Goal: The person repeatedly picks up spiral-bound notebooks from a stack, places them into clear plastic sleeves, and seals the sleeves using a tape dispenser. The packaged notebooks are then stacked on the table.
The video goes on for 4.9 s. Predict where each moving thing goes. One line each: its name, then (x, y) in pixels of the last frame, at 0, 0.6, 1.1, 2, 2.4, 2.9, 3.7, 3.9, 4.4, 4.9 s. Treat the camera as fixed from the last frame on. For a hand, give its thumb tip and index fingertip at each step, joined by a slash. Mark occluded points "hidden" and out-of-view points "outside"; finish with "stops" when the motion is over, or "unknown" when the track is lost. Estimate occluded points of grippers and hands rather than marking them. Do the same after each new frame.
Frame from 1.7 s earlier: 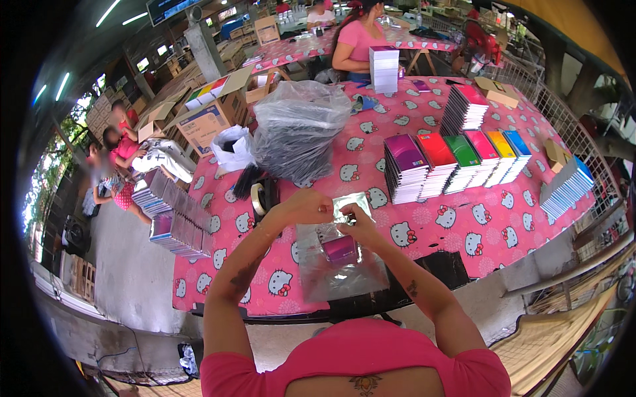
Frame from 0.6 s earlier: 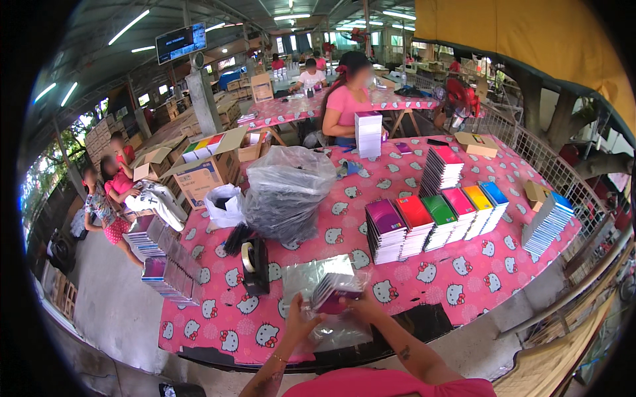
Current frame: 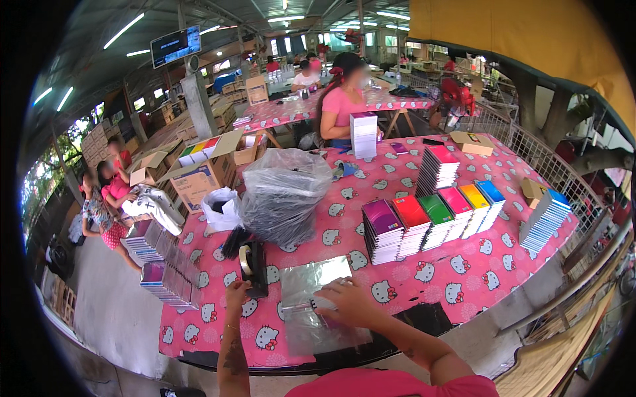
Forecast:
notebook bundle in clear plastic sleeve: (330, 308) (325, 310) (330, 309) (337, 314) (341, 318) (337, 313) (331, 308) (333, 308) (330, 311) (305, 307)
left hand: (246, 281)/(245, 282) (277, 295)/(275, 290) (303, 298)/(307, 293) (320, 297)/(320, 290) (324, 315)/(324, 303) (328, 298)/(320, 286) (243, 292)/(245, 296) (257, 277)/(254, 278) (321, 293)/(319, 293) (314, 323)/(298, 302)
right hand: (320, 307)/(318, 294) (310, 314)/(313, 303) (340, 299)/(346, 277) (325, 295)/(322, 285) (336, 312)/(329, 300) (332, 296)/(332, 280) (328, 297)/(329, 286) (331, 295)/(331, 285) (328, 297)/(329, 285) (332, 309)/(330, 284)

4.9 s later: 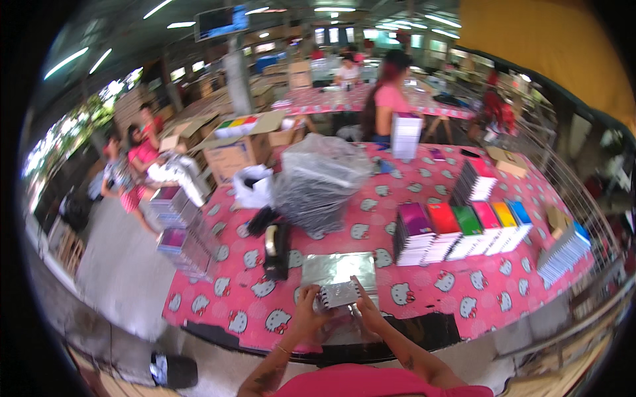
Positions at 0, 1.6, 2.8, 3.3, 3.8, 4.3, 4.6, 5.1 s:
notebook bundle in clear plastic sleeve: (339, 295) (189, 227) stops
blue spiral notebook: (520, 212) (520, 212) (520, 212) (520, 212) (520, 212) (526, 216) (512, 281) (475, 315)
yellow spiral notebook: (504, 213) (504, 213) (504, 213) (504, 213) (504, 213) (509, 217) (519, 232) (476, 298)
left hand: (332, 313)/(322, 289) (439, 298)/(439, 286) unknown
right hand: (354, 302)/(357, 277) (487, 275)/(481, 268) (468, 277)/(458, 277) (463, 294)/(459, 285) (502, 282)/(505, 266) (532, 234)/(532, 224) (502, 293)/(504, 285) (480, 307)/(484, 296)

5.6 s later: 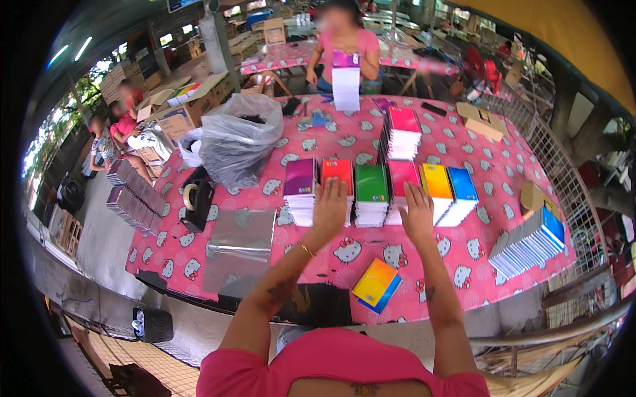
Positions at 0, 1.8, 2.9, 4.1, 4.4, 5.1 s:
blue spiral notebook: (384, 296) hidden (385, 292) (391, 277) hidden hidden
red spiral notebook: (337, 175) (372, 293) (384, 265) hidden hidden hidden
pink spiral notebook: (403, 178) (392, 303) (392, 303) hidden hidden hidden
green spiral notebook: (371, 183) (357, 166) hidden hidden hidden hidden
purple spiral notebook: (300, 177) hidden hidden (372, 272) (355, 277) (239, 270)
left hand: (344, 206)/(347, 185) (329, 169)/(335, 163) (364, 291)/(376, 283) (366, 276)/(355, 263) (331, 293)/(333, 270) (238, 284)/(230, 257)
right hand: (406, 209)/(408, 190) (386, 218)/(381, 206) (406, 286)/(405, 282) (385, 275)/(391, 267) (361, 276)/(363, 267) (229, 283)/(246, 257)

